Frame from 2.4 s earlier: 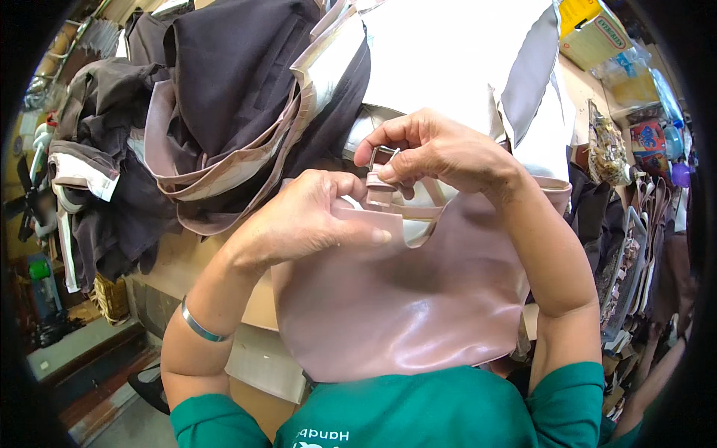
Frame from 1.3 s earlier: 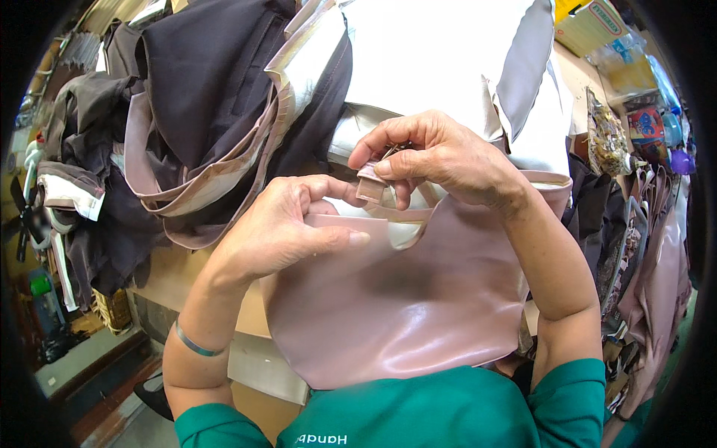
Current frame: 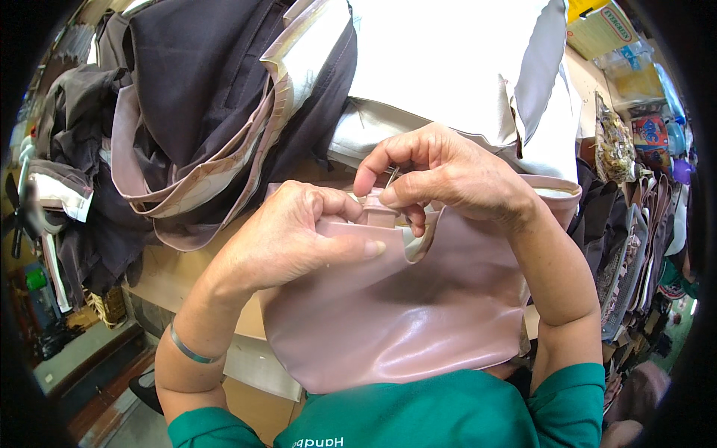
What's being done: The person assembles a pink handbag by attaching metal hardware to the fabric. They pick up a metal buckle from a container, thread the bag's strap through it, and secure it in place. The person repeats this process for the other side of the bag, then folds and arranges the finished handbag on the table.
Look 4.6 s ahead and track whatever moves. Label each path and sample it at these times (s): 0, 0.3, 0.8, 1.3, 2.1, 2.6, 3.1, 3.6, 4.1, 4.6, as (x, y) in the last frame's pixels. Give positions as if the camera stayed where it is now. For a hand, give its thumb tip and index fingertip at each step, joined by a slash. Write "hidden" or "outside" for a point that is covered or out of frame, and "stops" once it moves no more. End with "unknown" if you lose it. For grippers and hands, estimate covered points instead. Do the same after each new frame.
pink leather handbag shell: (398, 297) (398, 297) (399, 296) (399, 298) (399, 299) (399, 300) (418, 308) (450, 317) (373, 312) (386, 222)
metal buckle with pink tab: (381, 202) (381, 202) (381, 202) (380, 204) (380, 204) (383, 205) (370, 206) (351, 202) hidden hidden
left hand: (370, 254)/(361, 235) (373, 251)/(363, 234) (371, 248)/(362, 233) (373, 244)/(362, 232) (375, 243)/(368, 228) (375, 244)/(371, 229) (359, 245)/(358, 236) (334, 254)/(334, 236) (86, 283)/(77, 229) (336, 379)/(345, 353)
right hand: (382, 199)/(365, 194) (381, 200)/(366, 194) (381, 201)/(366, 197) (386, 204)/(366, 205) (383, 203)/(367, 205) (383, 217)/(364, 199) (383, 235)/(351, 200) (507, 215)/(511, 169) unknown

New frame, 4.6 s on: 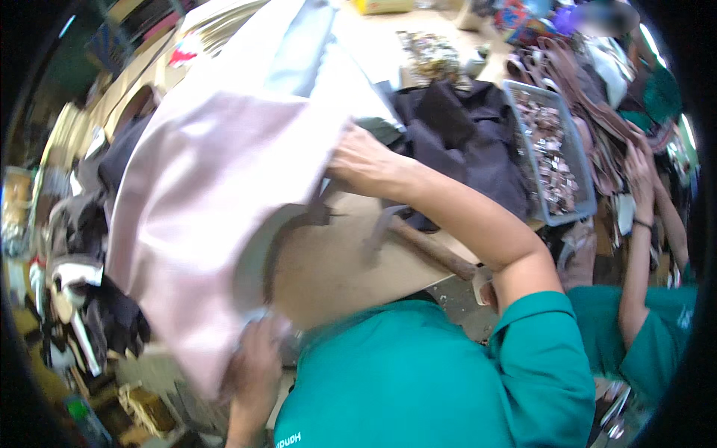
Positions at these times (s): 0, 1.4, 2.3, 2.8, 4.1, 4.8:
pink leather handbag shell: (213, 213) (249, 188) (245, 183) (248, 194) (279, 230) (279, 230)
wooden-handled hammer: (420, 241) (343, 224) (339, 269) (393, 244) (354, 266) (354, 266)
dark bag lining with pink trim: (125, 151) (125, 151) (125, 151) (125, 151) (125, 151) (135, 198)
left hand: (266, 350)/(261, 324) (255, 255)/(262, 213) (248, 258)/(260, 223) (242, 275)/(255, 247) (121, 253)/(111, 237) (169, 272)/(158, 249)
right hand: (323, 170)/(297, 158) (366, 231)/(357, 203) (360, 287)/(352, 253) (404, 258)/(404, 241) (416, 180)/(398, 169) (122, 193)/(133, 163)

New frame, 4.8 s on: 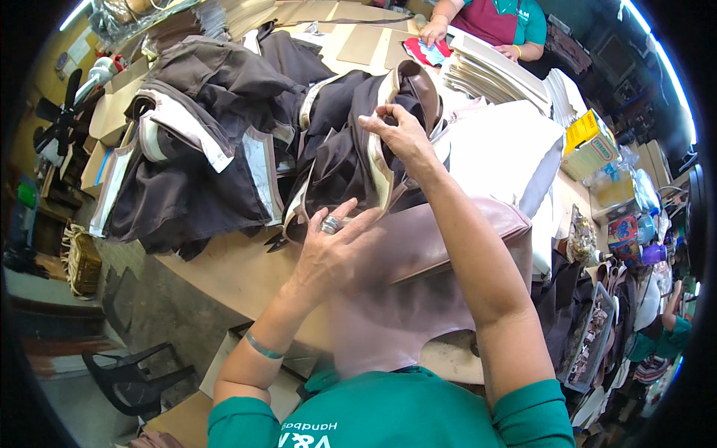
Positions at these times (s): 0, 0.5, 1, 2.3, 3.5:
pink leather handbag shell: (409, 280) (409, 280) (409, 280) (409, 280) (408, 240)
dark bag lining with pink trim: (370, 146) (481, 76) (538, 221) (507, 259) (579, 313)
left hand: (355, 245)/(376, 222) (362, 223)/(333, 158) (457, 192)/(442, 133) (445, 249)/(438, 209) (420, 322)/(430, 312)
right hand: (359, 125)/(378, 110) (595, 34)/(588, 23) (582, 179)/(598, 181) (556, 297)/(540, 266) (619, 341)/(624, 322)

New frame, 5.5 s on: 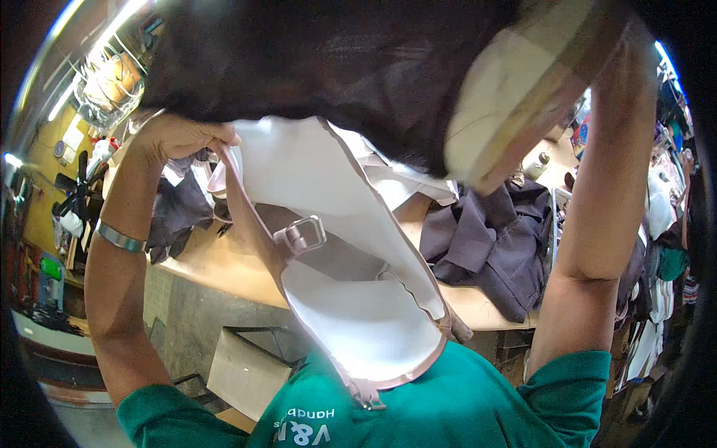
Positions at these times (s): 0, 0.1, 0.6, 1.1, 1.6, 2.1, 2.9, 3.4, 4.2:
pink leather handbag shell: (336, 258) (346, 293) (320, 288) (325, 255) (320, 247) (315, 267) (302, 251) (309, 251) (336, 247)
metal buckle with pink tab: (303, 235) (295, 236) (274, 253) (263, 256) (256, 265) (233, 300) (228, 274) (264, 235) (272, 201)
dark bag lining with pink trim: (381, 73) (326, 105) (292, 170) (308, 188) (293, 238) (293, 256) (295, 249) (304, 244) (298, 222)
left hand: (221, 146)/(239, 127) (218, 145)/(234, 127) (227, 154)/(244, 132) (209, 184)/(241, 153) (206, 188)/(246, 163) (214, 218)/(247, 200) (198, 203)/(204, 194) (210, 184)/(205, 186) (214, 176)/(205, 183)

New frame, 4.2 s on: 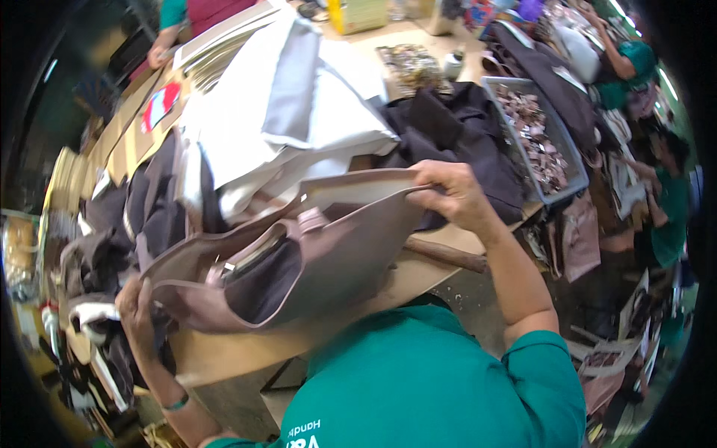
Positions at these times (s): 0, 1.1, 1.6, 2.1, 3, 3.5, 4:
pink leather handbag shell: (308, 258) (290, 256) (301, 197) (364, 177) (591, 93) (544, 103) (544, 103)
metal buckle with pink tab: (221, 272) hidden (160, 135) hidden hidden hidden hidden
pink leather handbag shell: (580, 235) (580, 235) (580, 235) (580, 235) (580, 235) (580, 228) (583, 263)
left hand: (146, 280)/(143, 294) (171, 270)/(166, 259) (136, 221)/(142, 203) (176, 150)/(195, 130) (497, 250)/(500, 242) (506, 250)/(519, 245) unknown
right hand: (410, 197)/(417, 189) (346, 192)/(345, 176) (437, 176)/(421, 144) (540, 172)/(531, 155) (597, 148)/(592, 147) (599, 207)/(595, 208) (549, 237)/(558, 235)

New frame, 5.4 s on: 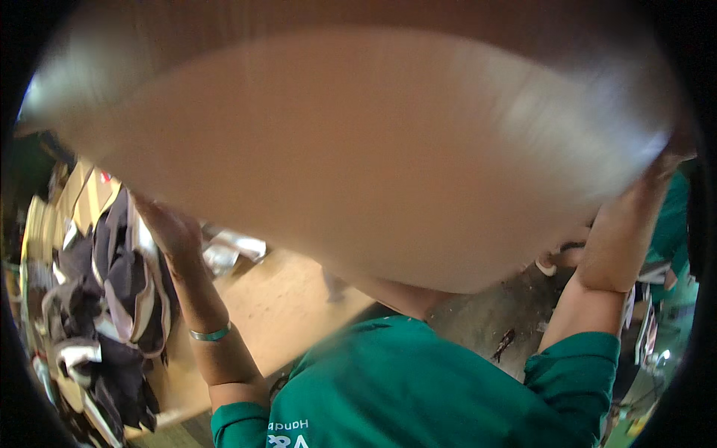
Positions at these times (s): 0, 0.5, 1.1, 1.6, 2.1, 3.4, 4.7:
pink leather handbag shell: (358, 151) (265, 330) (267, 321) (265, 297) (245, 306) (238, 305) (225, 276)
handful of pink-tabbed buckles: hidden hidden hidden hidden hidden (478, 120) (310, 229)
left hand: (138, 184)/(158, 146) (132, 341)/(153, 312) (301, 416)/(274, 392) (291, 395)/(284, 392) (275, 396)/(272, 393) (179, 291)/(165, 279) (326, 233)/(318, 213)
right hand: (621, 72)/(623, 59) (386, 296)/(393, 272) (314, 232)/(282, 271) (301, 128)/(273, 140) (215, 207)/(202, 213) (481, 118)/(484, 110) (473, 153)/(482, 132)

